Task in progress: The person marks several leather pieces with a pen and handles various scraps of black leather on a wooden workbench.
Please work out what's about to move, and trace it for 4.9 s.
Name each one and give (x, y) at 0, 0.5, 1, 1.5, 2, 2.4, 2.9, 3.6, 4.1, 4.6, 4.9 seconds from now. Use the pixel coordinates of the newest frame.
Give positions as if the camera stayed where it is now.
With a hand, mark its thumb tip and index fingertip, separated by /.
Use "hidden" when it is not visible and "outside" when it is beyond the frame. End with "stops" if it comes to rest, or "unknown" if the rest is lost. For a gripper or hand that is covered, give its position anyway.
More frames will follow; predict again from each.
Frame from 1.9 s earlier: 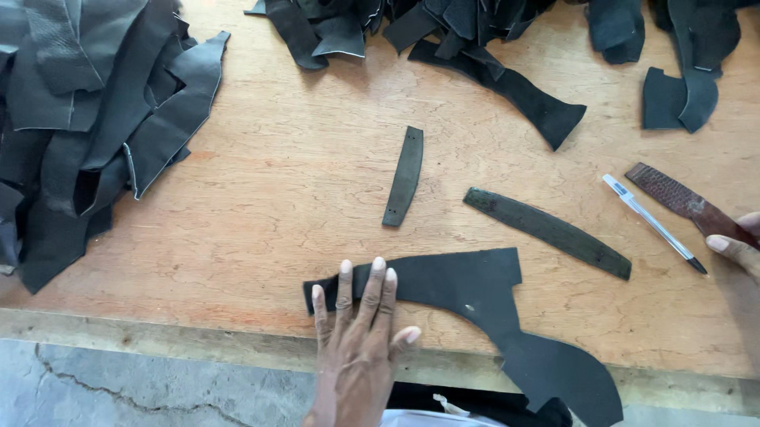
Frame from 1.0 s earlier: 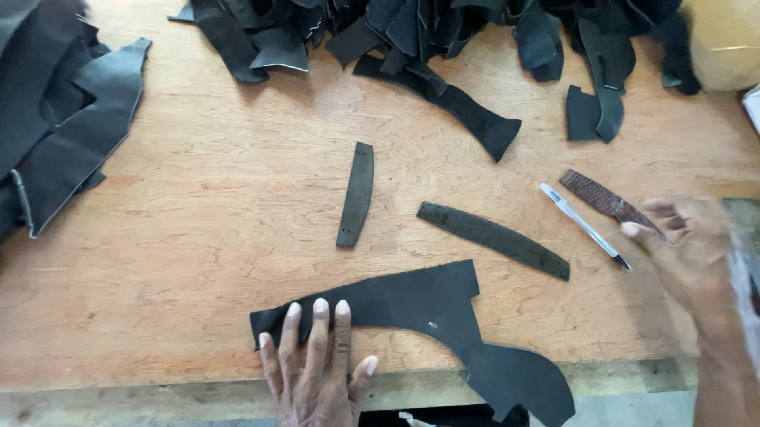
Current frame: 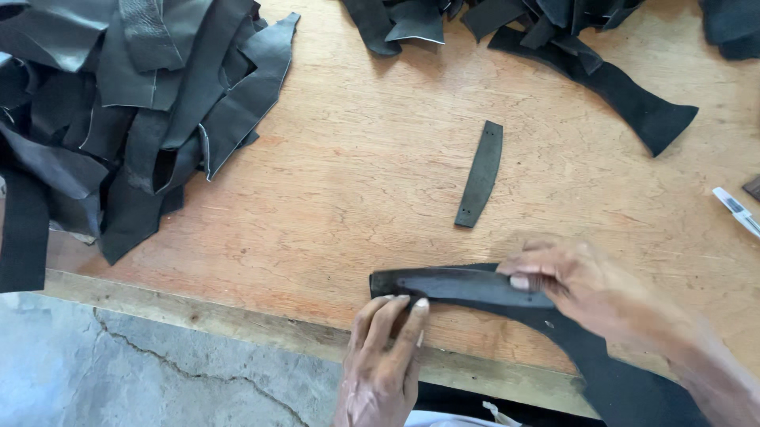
long dark green strap template: (465, 286) (457, 283) (467, 282) (443, 279) (535, 239) (483, 281) (465, 285) (456, 275) (444, 274) (439, 273) (436, 274)
left hand: (413, 340)/(420, 304) (421, 346)/(407, 306) (421, 347)/(407, 309) (420, 348)/(401, 308) (407, 330)/(382, 291) (416, 339)/(411, 302) (414, 341)/(401, 304) (382, 329)/(370, 296) (377, 329)/(379, 292) stops
right hand: (515, 289)/(492, 277) (505, 282)/(504, 265) (535, 316)/(524, 278) (457, 301)/(438, 257) (575, 250)/(569, 259) (572, 279)/(562, 269) (546, 292)/(542, 282) (458, 314)/(422, 281) (432, 308)/(403, 265) (429, 312)/(401, 272) (485, 308)/(466, 266)

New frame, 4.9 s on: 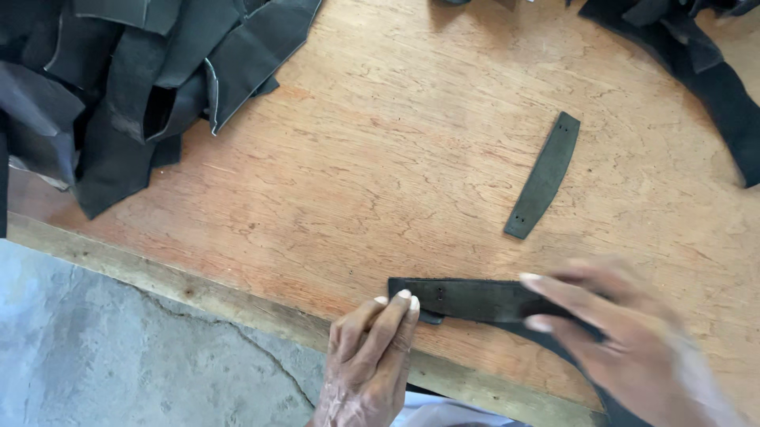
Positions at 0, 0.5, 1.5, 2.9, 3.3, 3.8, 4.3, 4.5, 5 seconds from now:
long dark green strap template: (505, 301) (512, 310) (514, 305) (505, 309) (510, 309) (509, 314) (513, 312) (516, 316) (522, 316)
left hand: (407, 341)/(416, 301) (458, 364)/(449, 314) (412, 343)/(403, 267) (440, 345)/(452, 306) (421, 329)/(420, 269) (437, 322)/(391, 273) (428, 319)/(398, 279) (430, 320)/(405, 283) (436, 314)/(419, 279)
right hand: (541, 334)/(528, 284) (600, 348)/(610, 311) (600, 338)/(616, 301) (620, 338)/(630, 310) (615, 339)/(620, 317) (610, 338)/(616, 319) (616, 338)/(621, 323) stops

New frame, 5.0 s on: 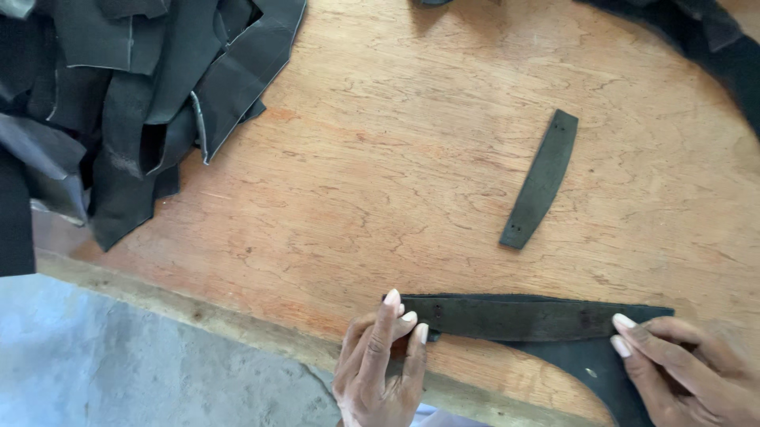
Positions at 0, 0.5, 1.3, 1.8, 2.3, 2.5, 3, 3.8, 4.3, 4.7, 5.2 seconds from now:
long dark green strap template: (512, 320) (492, 317) (476, 300) stops
clear ballpoint pen: outside outside outside (504, 299) (351, 307) (338, 323) (355, 292) (746, 292) (677, 322) (637, 310) (490, 299)
left hand: (418, 326)/(394, 293) (444, 342)/(443, 308) outside/(515, 328) outside/(516, 327) (538, 421)/(524, 329) (537, 412)/(520, 325) (540, 414)/(528, 329) outside/(545, 325) (539, 423)/(536, 322) (536, 420)/(541, 321) (537, 414)/(531, 314)
right hand: (616, 339)/(619, 320) (615, 352)/(618, 319) outside (468, 312)/(476, 297) (360, 326)/(369, 304) (350, 336)/(356, 316) (365, 296)/(366, 281) (681, 300)/(673, 290) (610, 318)/(598, 308) (577, 313)/(571, 297) (474, 308)/(475, 290)

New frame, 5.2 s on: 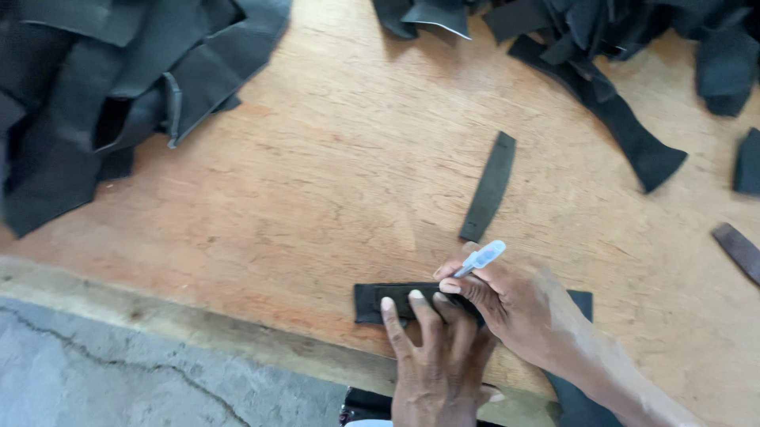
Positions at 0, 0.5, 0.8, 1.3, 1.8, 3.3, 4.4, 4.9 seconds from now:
clear ballpoint pen: (473, 263) (397, 248) (429, 243) (532, 268) (589, 286) (601, 273) (704, 337) (473, 358)
left hand: (494, 398)/(490, 301) (494, 398)/(491, 304) (494, 393)/(491, 301) (480, 360)/(494, 308) (454, 334)/(497, 312) (485, 351)/(518, 312) (506, 345)/(523, 297) (572, 309)/(502, 298)
right hand: (452, 285)/(450, 273) (375, 275)/(371, 267) (409, 271)/(405, 265) (507, 288)/(496, 278) (564, 304)/(551, 292) (570, 295)/(559, 279) (609, 341)/(607, 323) (430, 350)/(428, 329)

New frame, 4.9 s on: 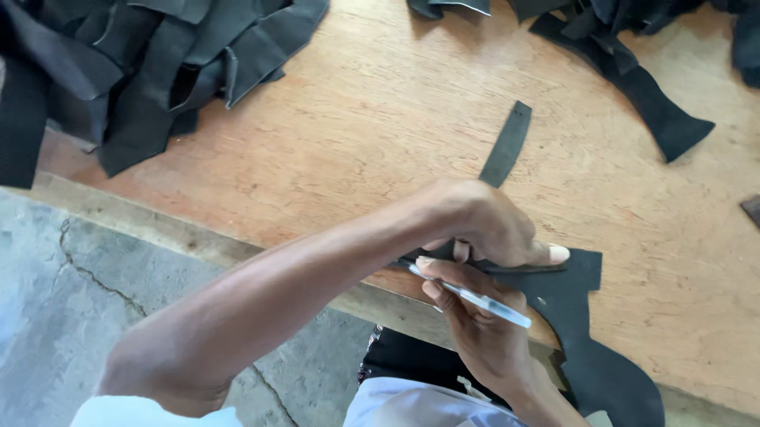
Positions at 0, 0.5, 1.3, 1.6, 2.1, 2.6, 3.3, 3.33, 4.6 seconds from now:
clear ballpoint pen: (468, 295) (486, 284) (613, 287) (635, 281) (631, 279) (577, 292) (489, 338) (505, 308) (703, 262)
left hand: (565, 254)/(507, 254) (567, 257)/(511, 263) (566, 256)/(514, 248) (562, 261)/(492, 252) (557, 259)/(486, 252) (562, 247)/(510, 247) (542, 245)/(492, 254) (537, 248)/(482, 257) (478, 274)/(463, 247)
right hand: (430, 287)/(428, 268) (432, 280)/(429, 260) (567, 290)/(560, 274) (591, 284)/(584, 274) (597, 283)/(583, 271) (555, 301)/(531, 280) (471, 322)/(462, 300) (497, 320)/(488, 293) (614, 408)/(637, 362)

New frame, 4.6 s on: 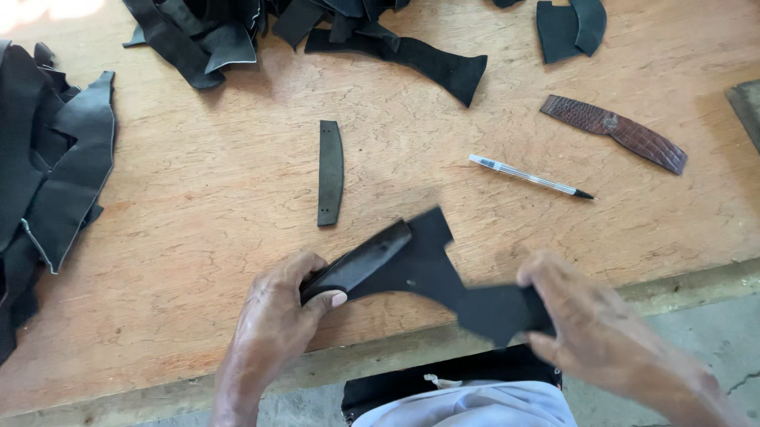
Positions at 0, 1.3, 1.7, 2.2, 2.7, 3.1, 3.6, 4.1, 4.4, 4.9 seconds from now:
large irregular black leather scrap: (422, 270) (359, 248) stops
long dark green strap template: (350, 267) (273, 244) (252, 254) stops
short dark green strap template: (331, 173) (363, 129) (490, 189) (462, 240) (467, 227) (440, 246) (413, 245) (417, 252) (419, 257) (418, 264)
left hand: (346, 295)/(327, 276) (262, 273)/(243, 251) (291, 286)/(270, 266) (413, 262)/(427, 225) (327, 273)/(317, 243) (319, 284)/(307, 255) (341, 288)/(333, 252) (346, 302)/(343, 271) (397, 317)/(385, 280) (392, 313)/(379, 280)
right hand: (523, 336)/(524, 284) (394, 125)/(390, 116) (521, 167)/(511, 163) (486, 238)/(479, 214) (507, 209)/(514, 208) (487, 241)/(491, 240) (455, 243)/(464, 242) (458, 245)/(470, 243) (453, 250)/(462, 248) (471, 226)/(456, 219)

